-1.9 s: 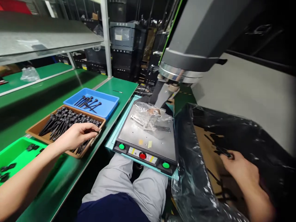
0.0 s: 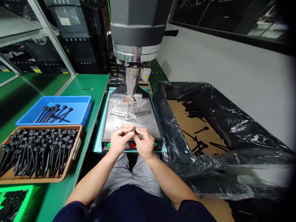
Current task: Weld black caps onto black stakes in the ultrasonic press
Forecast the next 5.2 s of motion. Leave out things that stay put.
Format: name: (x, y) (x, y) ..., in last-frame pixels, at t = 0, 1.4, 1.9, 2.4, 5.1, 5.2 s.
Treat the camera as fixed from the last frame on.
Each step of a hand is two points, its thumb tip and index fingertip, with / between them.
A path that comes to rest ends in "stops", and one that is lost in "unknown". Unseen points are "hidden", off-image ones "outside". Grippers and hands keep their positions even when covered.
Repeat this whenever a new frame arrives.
clear plastic film: (126, 105) (123, 106) (121, 105) (124, 106) (123, 100) (126, 103)
black stake: (136, 134) (121, 123) (129, 109) hidden (129, 108) (129, 108)
small black cap: (135, 129) (123, 115) (133, 100) hidden hidden hidden
left hand: (133, 134)/(132, 130) (115, 111)/(115, 104) (115, 109)/(114, 101) (114, 109)/(113, 100) (106, 87)/(108, 91) (102, 86)/(102, 89)
right hand: (135, 133)/(134, 131) (121, 118)/(121, 113) (133, 103)/(132, 98) unknown

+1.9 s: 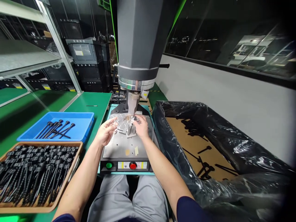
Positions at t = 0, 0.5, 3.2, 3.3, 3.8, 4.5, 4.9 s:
clear plastic film: (123, 123) (126, 124) (125, 117) (128, 120) (130, 124) stops
left hand: (117, 127)/(116, 118) (116, 126)/(115, 118) (109, 104)/(110, 108) (106, 104)/(106, 106) (131, 119)/(131, 114) (132, 123)/(133, 119) (133, 124)/(135, 118)

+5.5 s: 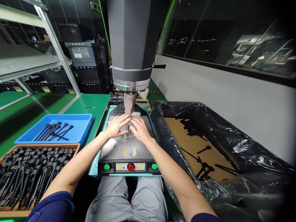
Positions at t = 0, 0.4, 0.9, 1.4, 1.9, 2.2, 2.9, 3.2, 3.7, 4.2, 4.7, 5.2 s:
clear plastic film: (128, 126) (127, 127) (127, 126) (124, 125) (124, 125) (124, 125) (124, 125) (124, 125) (119, 128) (119, 124) (122, 128) (121, 131)
black stake: (129, 127) (129, 127) (129, 127) (129, 127) (129, 127) (129, 127) (129, 127) (129, 127) (129, 127) (129, 126) (139, 132) (143, 154)
small black cap: hidden hidden hidden (130, 119) (130, 119) hidden hidden hidden hidden (131, 118) (139, 129) (143, 151)
left hand: (127, 132)/(130, 118) (125, 129)/(130, 120) (124, 128)/(128, 119) (103, 158)/(96, 149) (106, 165)/(100, 155) (105, 165)/(100, 155) (112, 133)/(107, 130) (112, 136)/(110, 132) (109, 134)/(108, 126) (114, 128)/(110, 116) (118, 130)/(115, 119) (115, 140)/(111, 135)
right hand: (132, 127)/(128, 119) (133, 127)/(129, 121) (135, 123)/(133, 119) (156, 159)/(158, 150) (156, 165)/(160, 155) (155, 166)/(161, 155) unknown

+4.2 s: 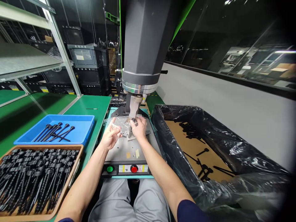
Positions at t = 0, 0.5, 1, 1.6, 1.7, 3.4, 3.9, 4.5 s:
clear plastic film: (124, 126) (127, 129) stops
black stake: (131, 128) (142, 134) (146, 155) (131, 162) (122, 163) hidden hidden hidden
small black cap: (134, 120) (142, 131) (147, 152) (133, 158) (124, 158) hidden hidden hidden
left hand: (120, 130)/(115, 117) (124, 131)/(120, 121) (119, 142)/(115, 137) (127, 176)/(126, 176) (119, 177)/(119, 177) outside outside (117, 181)/(118, 171)
right hand: (133, 121)/(135, 118) (140, 131)/(141, 128) (144, 154)/(147, 148) (134, 161)/(134, 153) (134, 161)/(134, 153) unknown

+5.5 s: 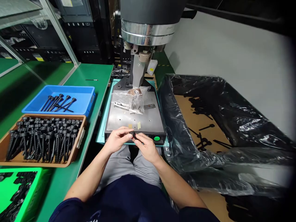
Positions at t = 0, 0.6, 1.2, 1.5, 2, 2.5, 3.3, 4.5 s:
black stake: (135, 137) (142, 140) (135, 134) (127, 119) (134, 102) stops
small black cap: (133, 133) (140, 133) (132, 124) (127, 108) (138, 92) (136, 90) stops
left hand: (132, 136)/(134, 131) (127, 120)/(125, 115) (125, 106)/(122, 101) (122, 99)/(117, 92) (122, 95)/(117, 87) (121, 94)/(116, 87) (120, 96)/(115, 89) (112, 97)/(109, 95)
right hand: (136, 140)/(130, 138) (140, 134)/(138, 131) (132, 124)/(131, 122) (126, 110)/(125, 107) (136, 94)/(137, 91) (136, 91)/(135, 90) (144, 105)/(141, 101) (138, 108)/(136, 107)

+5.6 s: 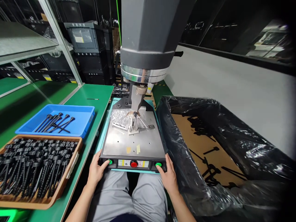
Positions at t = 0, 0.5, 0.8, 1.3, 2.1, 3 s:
black stake: (133, 121) (133, 121) (133, 121) (133, 121) (132, 122) (145, 153)
small black cap: (135, 113) hidden hidden hidden (135, 113) (147, 147)
left hand: (108, 159)/(103, 149) (104, 155)/(101, 149) (111, 142)/(108, 136) (122, 129)/(120, 125) (123, 123)/(121, 115) (132, 137)/(130, 129)
right hand: (159, 164)/(166, 154) (159, 165)/(167, 154) (158, 165)/(167, 154) (160, 156)/(160, 150) (135, 116)/(137, 111) (144, 148)/(146, 142)

